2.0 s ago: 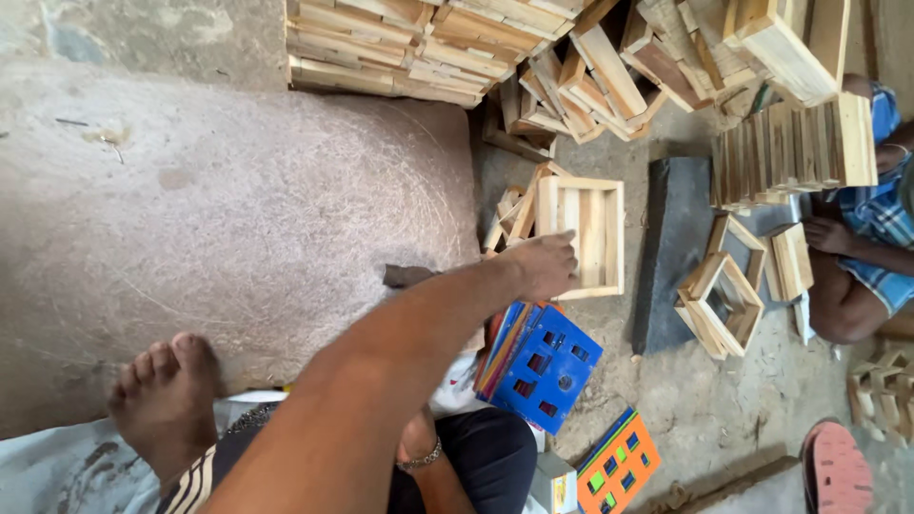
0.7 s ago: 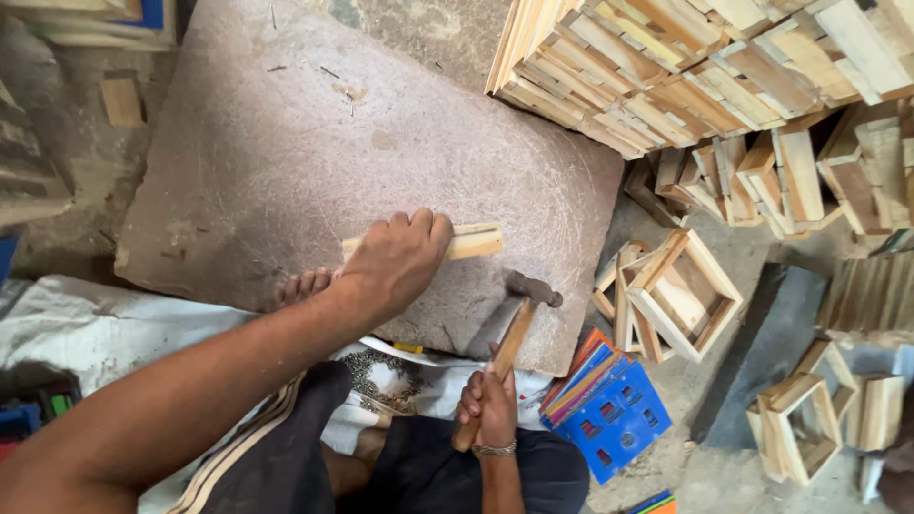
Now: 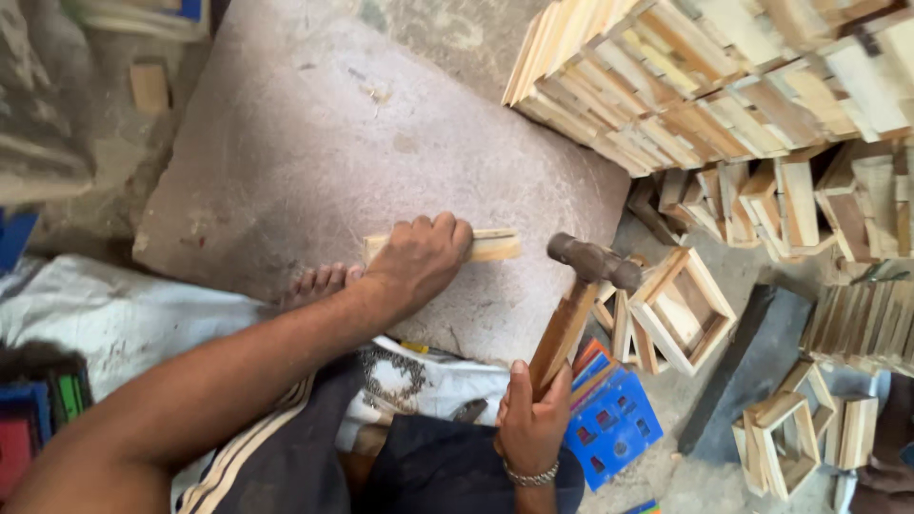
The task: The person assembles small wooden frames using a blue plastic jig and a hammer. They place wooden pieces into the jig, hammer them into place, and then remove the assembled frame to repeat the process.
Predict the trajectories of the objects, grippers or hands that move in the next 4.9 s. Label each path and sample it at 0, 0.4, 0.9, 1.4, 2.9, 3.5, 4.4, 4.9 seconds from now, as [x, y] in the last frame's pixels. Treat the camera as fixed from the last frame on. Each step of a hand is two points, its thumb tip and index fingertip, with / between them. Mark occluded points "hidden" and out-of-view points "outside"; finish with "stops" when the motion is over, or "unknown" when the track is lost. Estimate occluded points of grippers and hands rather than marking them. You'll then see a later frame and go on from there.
wooden box frame: [464, 246] [443, 248] [493, 241] [479, 228] [428, 235] [427, 259] stops
blue plate with cutouts: [611, 425] [611, 425] [611, 425] [611, 425] [545, 294] [425, 237] stops
wooden-handled hammer: [564, 331] [477, 372] [486, 390] [473, 358] [462, 331] stops
left hand: [448, 241]/[445, 231] [390, 273]/[363, 197] [432, 242]/[423, 227] [417, 247]/[418, 223] [389, 210]/[386, 204] [376, 183]/[382, 166] [371, 182]/[372, 172] [378, 222]/[366, 227]
right hand: [515, 362]/[530, 355] [468, 412]/[475, 401] [482, 384]/[527, 350] [479, 393]/[488, 370] [500, 347]/[519, 334] [436, 306]/[467, 261] [436, 302]/[465, 265] [427, 304]/[478, 261]

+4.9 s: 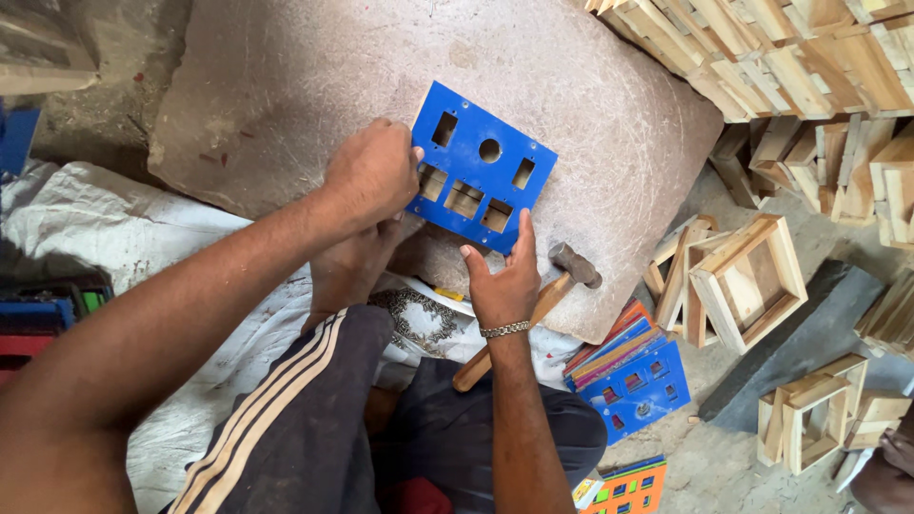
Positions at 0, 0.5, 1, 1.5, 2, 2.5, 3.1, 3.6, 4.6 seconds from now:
wooden-handled hammer: [543, 304] [543, 304] [533, 330] [538, 332] [547, 380] [538, 359] [547, 327] [571, 342] [579, 243]
left hand: [420, 151]/[405, 154] [414, 332]/[416, 330] [410, 334]/[408, 326] [446, 358]/[443, 346] [454, 374]/[457, 376] [523, 277]/[520, 278] [545, 148]/[550, 146] [538, 152]/[539, 150] [529, 151]/[545, 91]
right hand: [463, 251]/[527, 210] [512, 352]/[562, 336] [500, 353]/[534, 337] [500, 352]/[529, 334] [495, 383]/[533, 360] [490, 365]/[526, 347] [490, 344]/[514, 328] [533, 350]/[513, 326] [529, 272]/[568, 247]

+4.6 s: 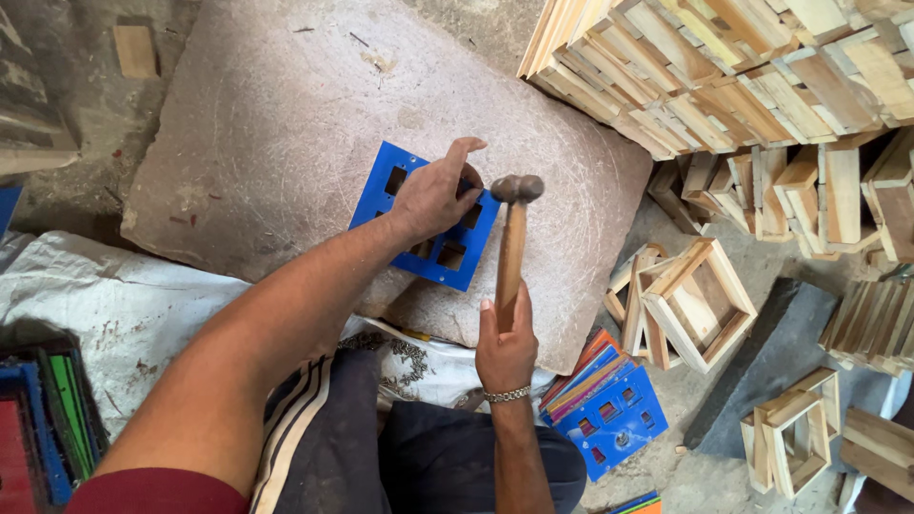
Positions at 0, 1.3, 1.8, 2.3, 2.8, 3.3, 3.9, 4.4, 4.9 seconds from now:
wooden-handled hammer: [510, 264] [520, 343] [519, 343] [518, 340] [519, 337] [510, 298] [507, 257] [511, 265] [513, 269]
left hand: [474, 194]/[479, 142] [483, 191]/[481, 189] [480, 183]/[475, 180] [482, 184]/[484, 182] [483, 190]/[483, 192] [479, 193]/[478, 193] [474, 193]/[476, 152] [471, 195]/[473, 148] [457, 187]/[462, 150]
right hand: [486, 301]/[520, 275] [496, 363]/[501, 343] [500, 363]/[502, 339] [498, 361]/[499, 337] [494, 360]/[499, 339] [488, 338]/[527, 306] [485, 301]/[522, 268] [489, 305]/[528, 272] [485, 297]/[516, 265]

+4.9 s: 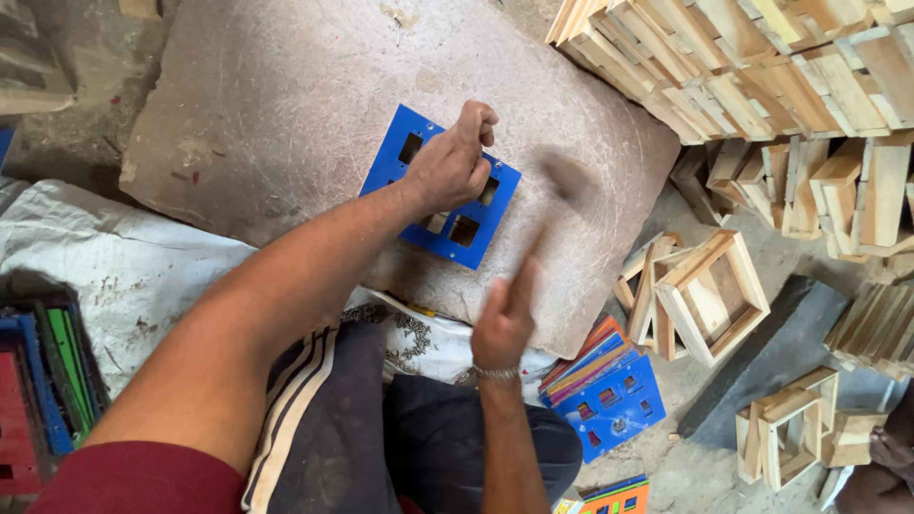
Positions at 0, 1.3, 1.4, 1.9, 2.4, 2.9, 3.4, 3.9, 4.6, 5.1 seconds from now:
wooden-handled hammer: [534, 250] [510, 320] [511, 324] [512, 320] [513, 320] [512, 321] [513, 318] [518, 318] [516, 281] [478, 184]
left hand: [476, 157]/[486, 116] [393, 336]/[390, 328] [389, 336]/[384, 331] [388, 340]/[382, 336] [391, 341]/[388, 339] [416, 336]/[416, 331] [447, 191]/[444, 193] [444, 110]/[448, 107] [444, 119]/[445, 121] [429, 119]/[430, 57]
right hand: [500, 278]/[539, 246] [494, 342]/[486, 331] [495, 343]/[487, 331] [496, 341]/[487, 332] [495, 340]/[487, 332] [495, 342]/[486, 333] [495, 338]/[489, 329] [499, 336]/[492, 328] [486, 322]/[529, 290] [462, 245]/[489, 202]

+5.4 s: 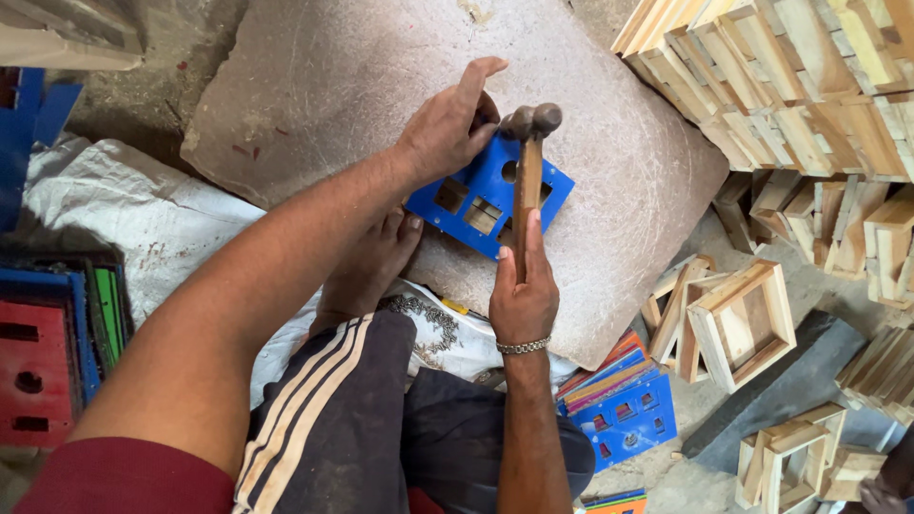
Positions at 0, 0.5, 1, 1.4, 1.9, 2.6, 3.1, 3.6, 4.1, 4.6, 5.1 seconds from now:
wooden box frame: [483, 213] [483, 213] [483, 213] [483, 213] [483, 213] [483, 216] [538, 239] [569, 216] [540, 90] [529, 165] [522, 201]
blue plate with cutouts: [490, 187] [490, 187] [490, 187] [490, 187] [490, 187] [492, 196] [515, 262] [552, 236] [560, 132] [520, 165] [491, 184]
wooden-handled hammer: [528, 193] [538, 198] [538, 197] [576, 203] [533, 196] [531, 312] [546, 379] [602, 331] [571, 360] [526, 371] [520, 368]
left hand: [491, 128]/[502, 63] [489, 129]/[498, 63] [487, 128]/[495, 62] [482, 124]/[493, 63] [474, 116]/[482, 80] [509, 152]/[519, 119] [512, 243]/[529, 191] [529, 211]/[539, 192] [527, 141]/[519, 125] [539, 146]/[540, 120] [487, 300]/[486, 293]
right hand: [504, 252]/[536, 212] [510, 251]/[545, 213] [511, 255]/[545, 219] [535, 272]/[577, 238] [503, 259]/[541, 223] [500, 346]/[543, 318] [503, 413]/[549, 392] [544, 371]/[591, 350] [527, 394]/[574, 372] [493, 391]/[536, 370] [500, 391]/[537, 365]

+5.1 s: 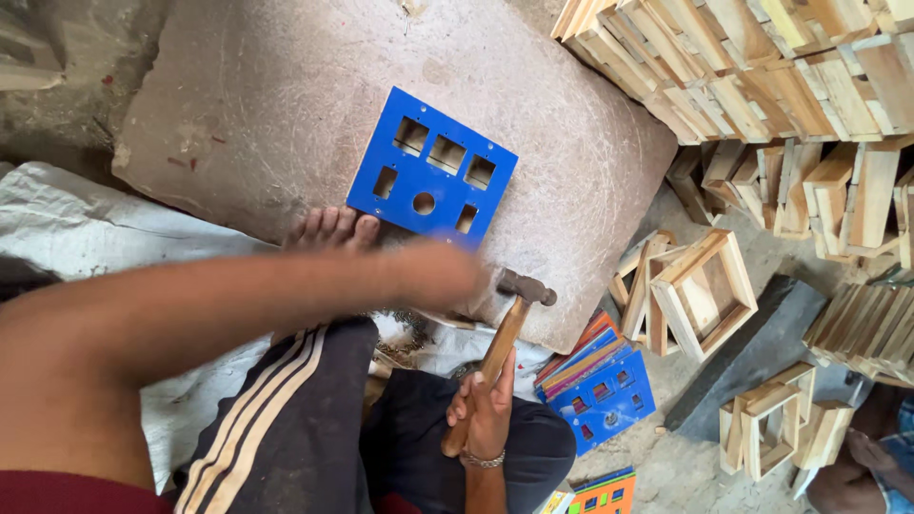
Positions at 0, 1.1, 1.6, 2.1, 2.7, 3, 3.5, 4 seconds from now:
wooden-handled hammer: [497, 354] [501, 351] [502, 352] [518, 299] [529, 225] [534, 219] [619, 232] [566, 220]
left hand: [454, 290]/[453, 284] [489, 190]/[496, 185] [502, 145]/[497, 146] [498, 152]/[502, 149] [492, 147]/[509, 98] [490, 147]/[505, 97] [476, 142]/[496, 89] [472, 136]/[489, 94]
right hand: [478, 379]/[514, 349] [486, 377]/[515, 348] [485, 372]/[517, 345] [487, 338]/[527, 309] [497, 273]/[532, 240] [503, 268]/[536, 232] [551, 290]/[603, 264] [522, 270]/[562, 244]

